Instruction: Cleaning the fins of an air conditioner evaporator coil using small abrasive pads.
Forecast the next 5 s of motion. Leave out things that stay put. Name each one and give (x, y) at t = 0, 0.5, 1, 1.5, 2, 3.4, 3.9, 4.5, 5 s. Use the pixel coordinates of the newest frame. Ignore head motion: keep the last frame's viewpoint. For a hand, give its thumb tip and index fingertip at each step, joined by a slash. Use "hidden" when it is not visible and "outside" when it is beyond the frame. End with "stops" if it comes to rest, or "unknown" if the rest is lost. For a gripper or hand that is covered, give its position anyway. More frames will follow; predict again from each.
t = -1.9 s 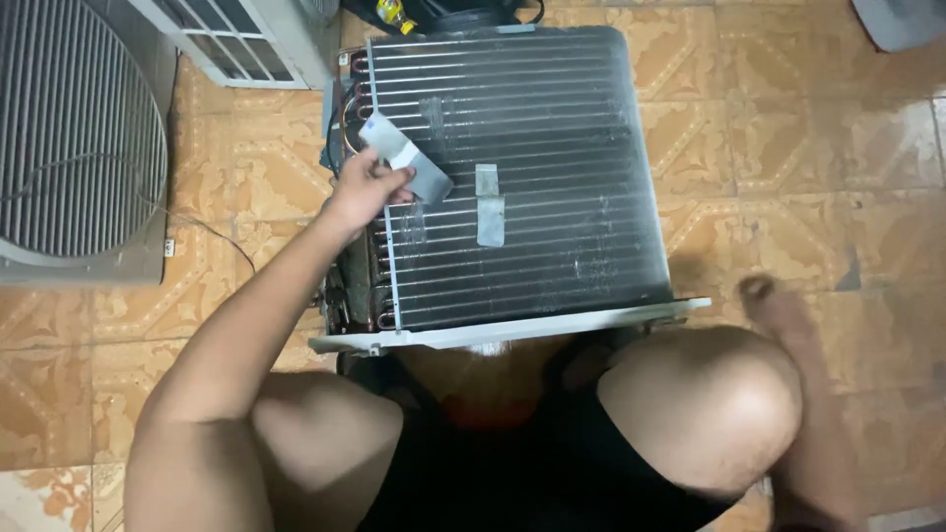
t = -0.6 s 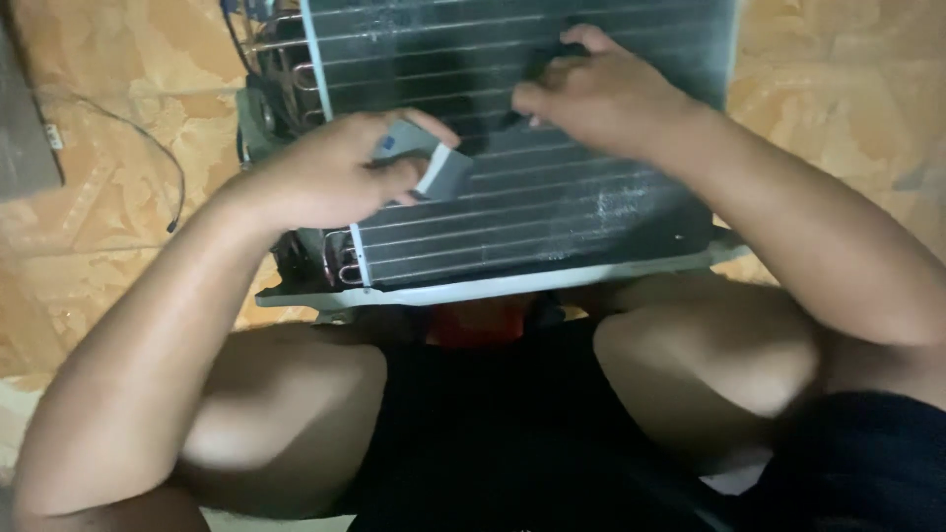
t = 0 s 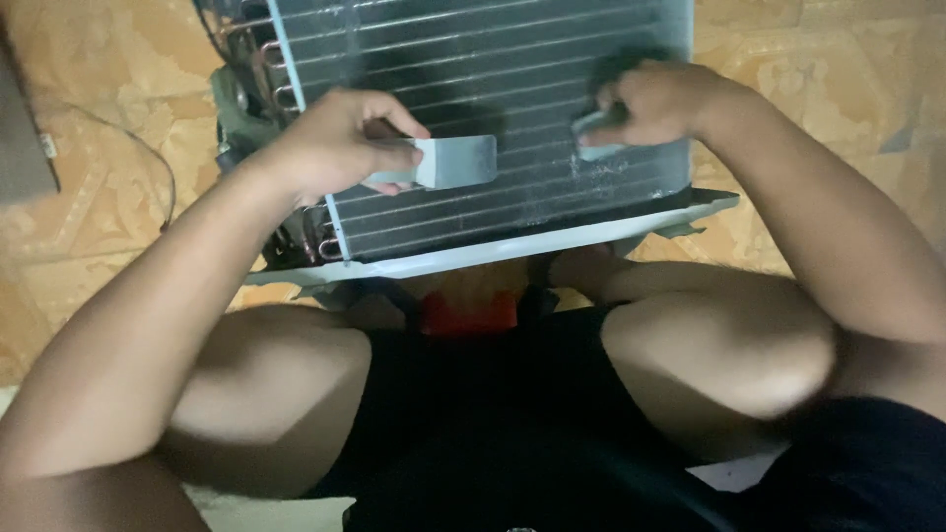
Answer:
grey metal strip with white band and blue mark: (435, 161) (366, 111) (357, 166) (350, 166) (355, 174) (358, 162) (345, 184) (342, 215) (352, 192)
plain grey metal strip: (599, 134) (580, 133) (501, 136) (485, 139) (436, 159) (422, 147) (441, 148) (451, 147) (443, 147)
left hand: (416, 162)/(422, 143) (350, 160)/(370, 80) (355, 198)/(341, 170) (338, 186)/(319, 186) (350, 209)/(338, 147) (348, 190)/(325, 172) (343, 207)/(311, 188) (357, 244)/(345, 209) (350, 220)/(352, 170)
right hand: (584, 142)/(614, 118) (575, 174)/(595, 115) (505, 172)/(494, 116) (490, 167)/(477, 114) (453, 180)/(429, 118) (440, 166)/(406, 128) (452, 163)/(428, 129) stops

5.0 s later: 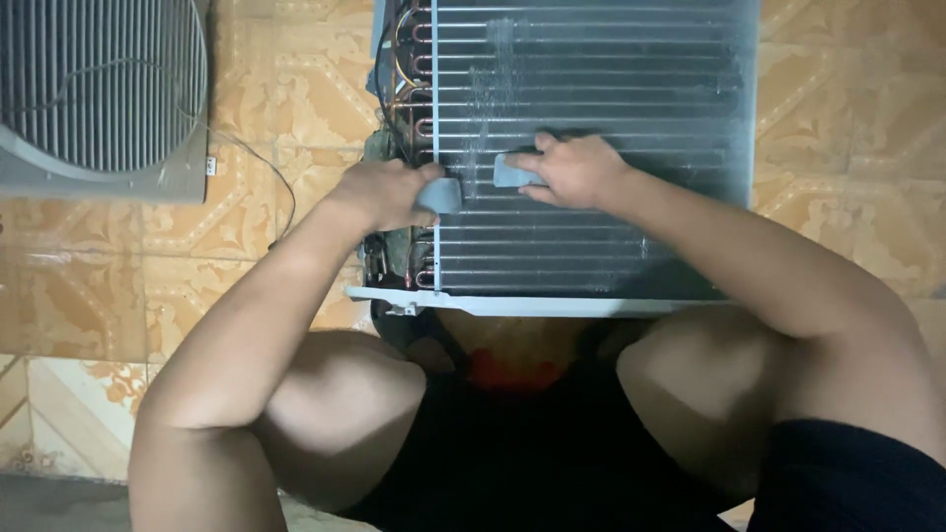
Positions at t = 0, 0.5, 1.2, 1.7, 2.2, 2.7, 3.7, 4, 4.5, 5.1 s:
grey metal strip with white band and blue mark: (436, 195) (437, 200) (447, 204) (447, 204) (446, 201) (441, 184) (442, 177) (469, 173) (555, 193) (652, 195)
plain grey metal strip: (520, 170) (494, 195) (495, 197) (496, 200) (487, 199) (506, 158) (553, 157) (614, 167) (783, 193) (759, 211)
left hand: (431, 217)/(439, 178) (435, 217)/(440, 186) (443, 220)/(447, 188) (443, 223)/(449, 191) (440, 214)/(435, 193) (439, 217)/(417, 188) (426, 202)/(438, 160) (468, 186)/(472, 152) (534, 191)/(585, 170) (674, 209)/(672, 201)
right hand: (526, 187)/(511, 160) (500, 210)/(484, 182) (504, 215)/(486, 187) (502, 217)/(487, 189) (497, 218)/(485, 192) (507, 175)/(501, 129) (567, 176)/(565, 135) (623, 179)/(623, 140) (775, 232)/(764, 225) (747, 209)/(734, 197)

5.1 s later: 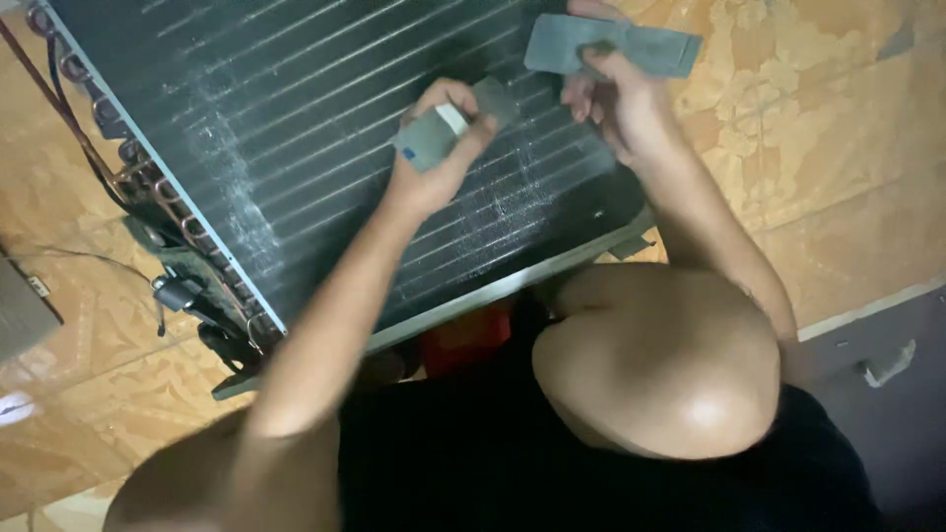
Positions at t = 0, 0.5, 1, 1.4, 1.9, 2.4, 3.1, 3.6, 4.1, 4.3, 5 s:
grey metal strip with white band and blue mark: (451, 124) (483, 125) (488, 127) (489, 126) (491, 128) (486, 134) (490, 143) (486, 139) (486, 142) (482, 138) (479, 138)
plain grey metal strip: (612, 47) (612, 71) (606, 79) (605, 80) (601, 79) (610, 81) (602, 90) (610, 81) (607, 85) (606, 84) (597, 86)
left hand: (490, 125)/(479, 118) (502, 118)/(507, 75) (510, 122)/(508, 91) (510, 122)/(505, 90) (514, 131)/(505, 92) (505, 131)/(504, 100) (513, 142)/(509, 118) (515, 143)/(500, 116) (509, 140)/(504, 120) (505, 139)/(500, 115) (499, 137)/(499, 108)
right hand: (593, 56)/(576, 42) (586, 65)/(578, 38) (577, 74)/(570, 50) (574, 75)/(566, 52) (573, 77)/(561, 53) (582, 84)/(569, 61) (574, 96)/(563, 73) (582, 87)/(574, 66) (579, 93)/(564, 75) (582, 93)/(565, 73) (569, 103)/(556, 67)

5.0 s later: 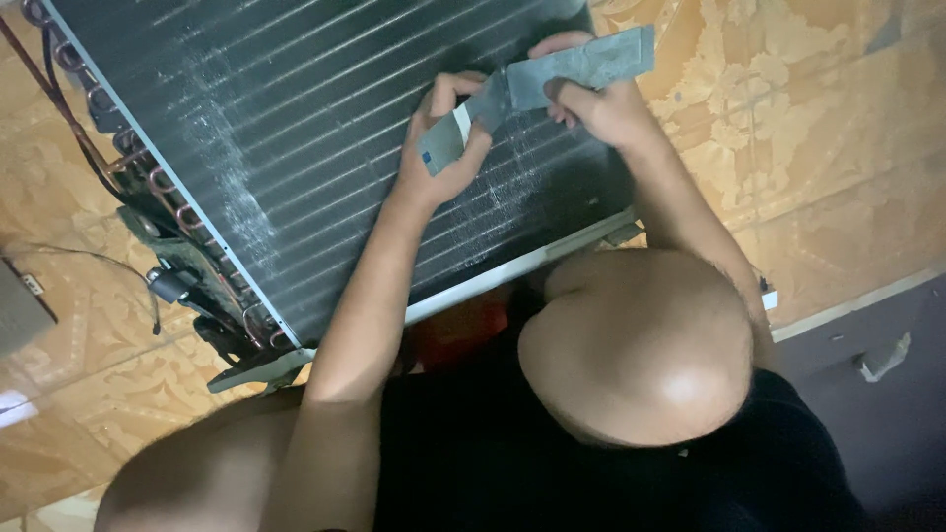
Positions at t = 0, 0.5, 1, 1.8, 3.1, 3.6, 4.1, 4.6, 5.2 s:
grey metal strip with white band and blue mark: (461, 126) (471, 143) (442, 112) (452, 171) (220, 323) (148, 369) (305, 396) (394, 293) (401, 300)
plain grey metal strip: (579, 68) (577, 76) (582, 67) (584, 61) outside outside (467, 266) (468, 255) (481, 231)
air conditioner unit with exposed finned coil: (343, 124) (343, 124) (343, 124) (343, 124) (343, 124) (343, 124) (343, 124) (310, 90) (300, 59)
left hand: (482, 124)/(479, 93) (492, 143)/(494, 109) (486, 108)/(444, 80) (484, 168)/(490, 138) (226, 369)/(202, 353) (151, 400)/(118, 382) (311, 442)/(279, 410) (379, 316)/(366, 279) (390, 321)/(378, 290)
right hand: (552, 87)/(538, 51) (547, 113)/(523, 58) (548, 110)/(538, 60) (545, 96)/(539, 51) (564, 25)/(570, 42) outside (471, 298)/(492, 248) (486, 286)/(493, 235) (496, 242)/(512, 229)

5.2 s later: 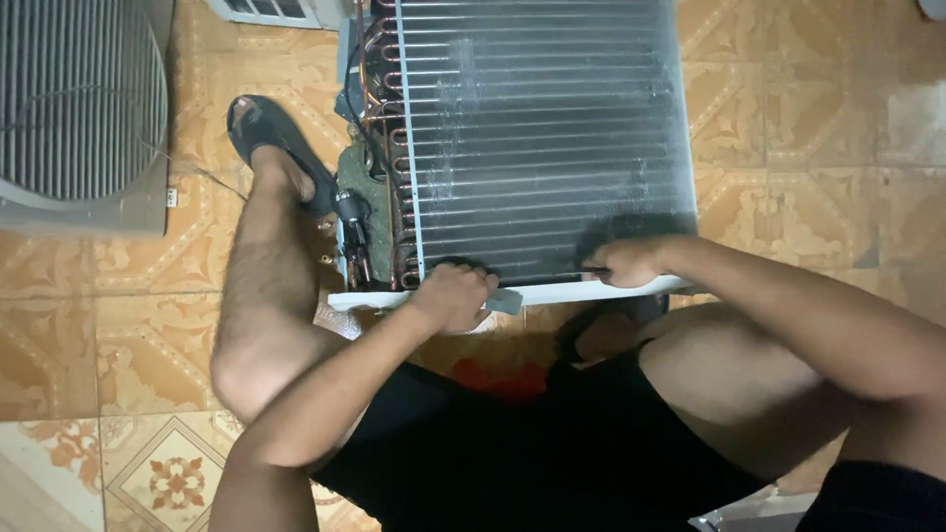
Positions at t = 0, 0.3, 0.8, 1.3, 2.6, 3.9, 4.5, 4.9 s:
grey metal strip with white band and blue mark: (500, 300) (500, 297) (509, 303) (510, 303) (489, 319) (411, 212) (389, 153) (408, 156)
plain grey metal strip: (582, 272) (584, 272) (578, 278) (578, 279) (556, 298) (552, 125) (494, 123) (493, 128)
air conditioner unit with exposed finned coil: (520, 136) (523, 134) (535, 144) (550, 142) (526, 149) (518, 161) stops
left hand: (485, 311)/(481, 288) (485, 310)/(481, 283) (496, 315)/(491, 290) (497, 312)/(491, 285) (472, 329)/(474, 300) (425, 212)/(438, 220) (401, 148)/(381, 137) (419, 154)/(409, 142)
right hand: (596, 278)/(601, 282) (589, 277)/(596, 278) (591, 284)/(610, 288) (596, 287)/(598, 283) (588, 299)/(595, 305) (545, 142)/(543, 153) (470, 132)/(477, 101) (468, 137)/(481, 112)

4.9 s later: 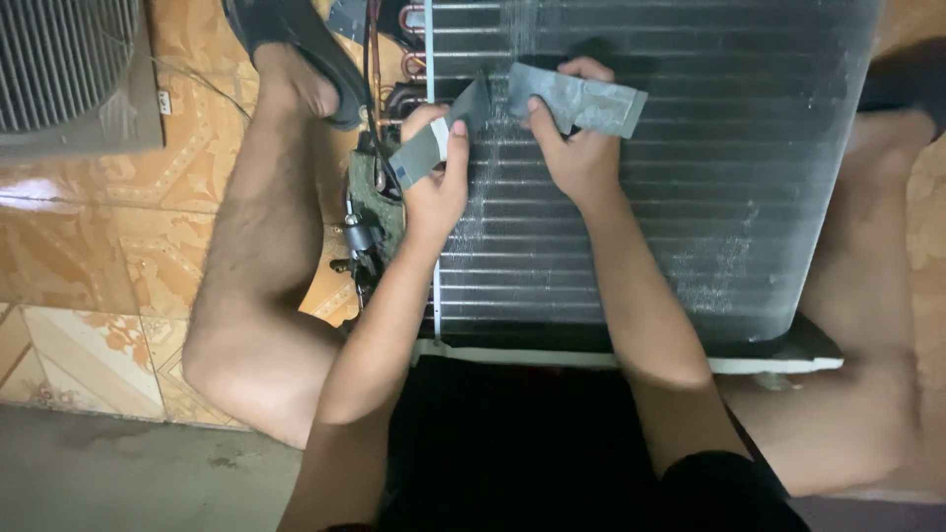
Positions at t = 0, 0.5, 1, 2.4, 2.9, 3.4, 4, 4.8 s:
grey metal strip with white band and blue mark: (440, 133) (443, 134) (447, 131) (447, 137) (448, 137) (446, 147) (434, 170) (448, 156)
plain grey metal strip: (576, 100) (555, 98) (555, 102) (544, 121) (538, 126) (539, 128) (575, 138) (544, 129)
left hand: (458, 129)/(444, 110) (461, 128)/(450, 110) (463, 127)/(452, 108) (466, 130)/(461, 113) (473, 126)/(462, 104) (468, 140)/(460, 123) (456, 167)/(446, 151) (473, 142)/(467, 122)
right hand: (535, 106)/(563, 71) (526, 112)/(542, 61) (521, 117)/(543, 62) (504, 131)/(525, 80) (502, 136)/(513, 85) (499, 143)/(523, 87) (529, 132)/(545, 117) (521, 124)/(533, 86)

